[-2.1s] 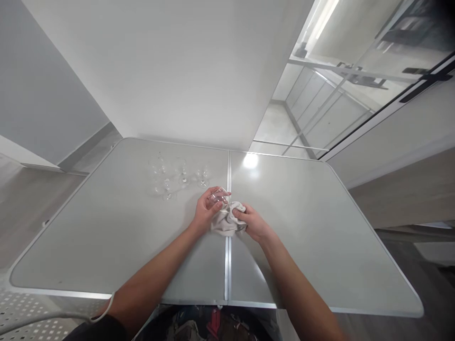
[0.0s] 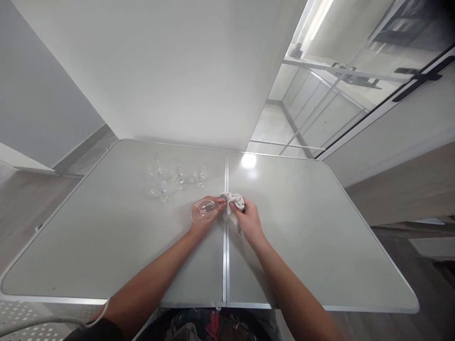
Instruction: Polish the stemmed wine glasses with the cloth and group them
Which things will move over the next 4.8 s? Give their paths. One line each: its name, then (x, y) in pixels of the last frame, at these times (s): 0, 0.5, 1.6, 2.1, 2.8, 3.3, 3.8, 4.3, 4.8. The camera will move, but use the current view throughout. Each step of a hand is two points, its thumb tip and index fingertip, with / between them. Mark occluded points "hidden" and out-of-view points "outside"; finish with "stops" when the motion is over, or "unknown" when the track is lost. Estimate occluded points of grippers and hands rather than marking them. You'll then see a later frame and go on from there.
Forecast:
white cloth: (235, 205) (230, 213) (261, 201) (266, 197) (277, 221) (270, 232) (247, 202) (239, 212) (237, 212)
clear stemmed wine glass: (207, 208) (205, 199) (257, 186) (263, 183) stops
clear stemmed wine glass: (200, 176) (200, 176) (200, 176) (200, 176) (200, 176) (201, 182) (226, 202) (224, 202) (230, 209)
left hand: (225, 205)/(221, 202) (218, 198)/(213, 196) (227, 206)/(224, 205) (205, 196)/(206, 188) (206, 186)/(197, 170) (206, 187)/(199, 179) (227, 213)/(228, 197) (221, 206)/(224, 193) (226, 215)/(232, 203)
right hand: (231, 202)/(229, 200) (228, 207)/(229, 210) (255, 189)/(256, 190) (262, 185)/(264, 185) (267, 205)/(274, 205) (269, 225)/(269, 214) (251, 201)/(256, 194) (251, 204)/(244, 189) (243, 204)/(236, 193)

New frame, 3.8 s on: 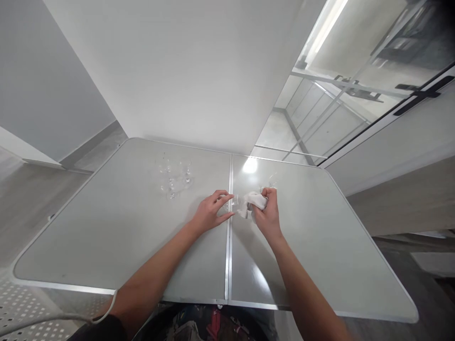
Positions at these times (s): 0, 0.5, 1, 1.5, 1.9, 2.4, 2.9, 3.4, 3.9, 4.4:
white cloth: (252, 203) (244, 212) (241, 212) (247, 206) (250, 208) (253, 206) (254, 209) (249, 205) (248, 204) (259, 200)
clear stemmed wine glass: (232, 202) (229, 202) (235, 209) (237, 208) (240, 210) (240, 207) (239, 210) (238, 208) (236, 204) (239, 203)
left hand: (232, 213)/(234, 197) (226, 206)/(229, 193) (231, 215)/(237, 203) (235, 218)/(229, 202) (236, 222)/(231, 205) (236, 220)/(230, 204) (237, 220)/(230, 205) (235, 218)/(228, 204) (234, 215)/(226, 202) (236, 212)/(233, 201)
right hand: (256, 202)/(261, 196) (255, 205)/(249, 190) (248, 205)/(241, 194) (249, 216)/(250, 189) (257, 214)/(253, 192) (260, 204)/(253, 191) (264, 203)/(254, 191) (257, 212)/(249, 195) (255, 209)/(250, 190) (267, 201)/(263, 184)

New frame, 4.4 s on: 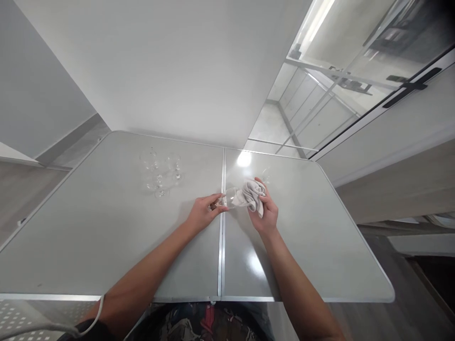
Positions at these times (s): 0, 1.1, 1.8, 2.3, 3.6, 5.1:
white cloth: (251, 196) (237, 204) (231, 201) (228, 205) (239, 198) (228, 210)
clear stemmed wine glass: (231, 199) (230, 202) (227, 195) (223, 195) (216, 198) (214, 199)
left hand: (228, 209)/(225, 197) (220, 211)/(224, 211) (225, 204)/(222, 215) (221, 202)/(221, 207) (226, 209)/(214, 187) (224, 207)/(212, 186)
right hand: (259, 197)/(255, 179) (236, 204)/(232, 201) (229, 204)/(228, 199) (226, 204)/(224, 203) (239, 198)/(238, 192) (226, 208)/(223, 201)

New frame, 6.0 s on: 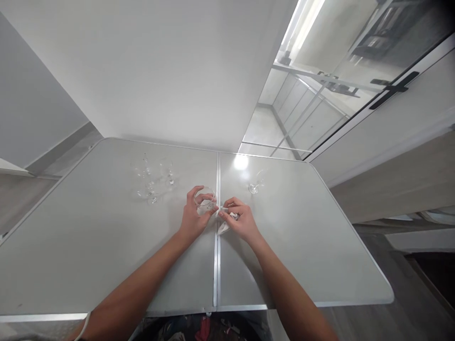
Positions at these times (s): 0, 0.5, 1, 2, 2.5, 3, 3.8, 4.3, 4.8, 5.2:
white cloth: (226, 222) (238, 210) (274, 202) (249, 211) (171, 180) (228, 209) (217, 206) (218, 209) (216, 205) (222, 200)
clear stemmed wine glass: (209, 206) (243, 200) (286, 186) (275, 188) stops
clear stemmed wine glass: (170, 175) (170, 175) (170, 175) (170, 175) (170, 185) (210, 207) (191, 196) (192, 196) (174, 190) (194, 191)
left hand: (216, 207)/(203, 188) (227, 219)/(221, 199) (223, 213)/(223, 211) (215, 205)/(215, 208) (206, 201)/(204, 206) (205, 201)/(213, 197) (207, 199)/(205, 196) (207, 199)/(205, 198) (193, 190)/(189, 184) (205, 196)/(196, 183)
right hand: (222, 212)/(226, 218) (239, 203)/(236, 199) (277, 191)/(277, 193) (248, 202)/(252, 206) (171, 179)/(170, 176) (220, 195)/(224, 197) (231, 192)/(222, 194) (235, 194)/(225, 193) unknown

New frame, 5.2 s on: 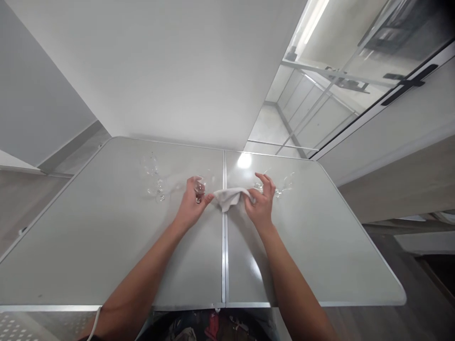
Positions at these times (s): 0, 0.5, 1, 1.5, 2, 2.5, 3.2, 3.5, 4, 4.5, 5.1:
white cloth: (229, 198) (229, 207) (233, 205) (237, 198) (241, 197) (240, 200) (234, 203) (239, 201) (255, 188) (238, 193) (233, 201)
clear stemmed wine glass: (201, 189) (223, 206) (226, 204) (229, 200) (231, 199) (232, 201) (229, 204) (231, 202) (229, 197) (228, 195) (228, 203)
left hand: (212, 194)/(203, 181) (223, 219)/(222, 200) (226, 217)/(224, 201) (226, 213)/(225, 197) (227, 211)/(223, 197) (227, 210)/(226, 198) (225, 212)/(224, 200) (227, 210)/(226, 198) (228, 209)/(225, 198) (225, 202)/(227, 198) (229, 215)/(228, 203)
right hand: (245, 194)/(244, 197) (231, 216)/(230, 186) (234, 209)/(233, 183) (237, 209)/(234, 188) (240, 207)/(238, 189) (238, 207)/(238, 191) (236, 209)/(229, 195) (238, 206)/(237, 191) (264, 187)/(257, 175) (246, 193)/(242, 180) (237, 204)/(231, 196)

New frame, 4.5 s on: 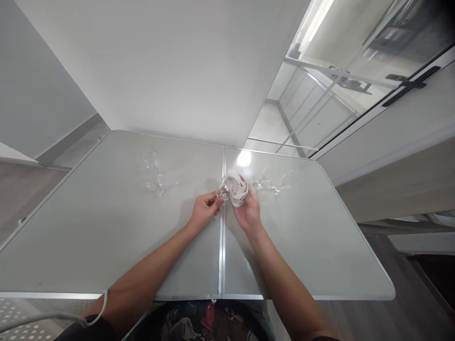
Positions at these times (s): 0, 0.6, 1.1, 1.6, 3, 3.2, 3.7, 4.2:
white cloth: (237, 189) (232, 197) (232, 190) (226, 183) (221, 207) (216, 222) stops
clear stemmed wine glass: (227, 191) (227, 200) (228, 193) (227, 199) (218, 195) (216, 196) (218, 196) (215, 194)
left hand: (223, 198)/(226, 195) (228, 211)/(226, 199) (227, 200)/(222, 200) (226, 210)/(221, 211) (220, 197)/(218, 186) (213, 193)/(220, 190) (215, 196)/(221, 192) (213, 192)/(219, 189)
right hand: (245, 190)/(241, 176) (236, 200)/(230, 192) (241, 191)/(239, 179) (230, 200)/(223, 193) (219, 207)/(215, 199) (219, 209)/(216, 213) (217, 211)/(215, 213) (220, 206)/(218, 212)

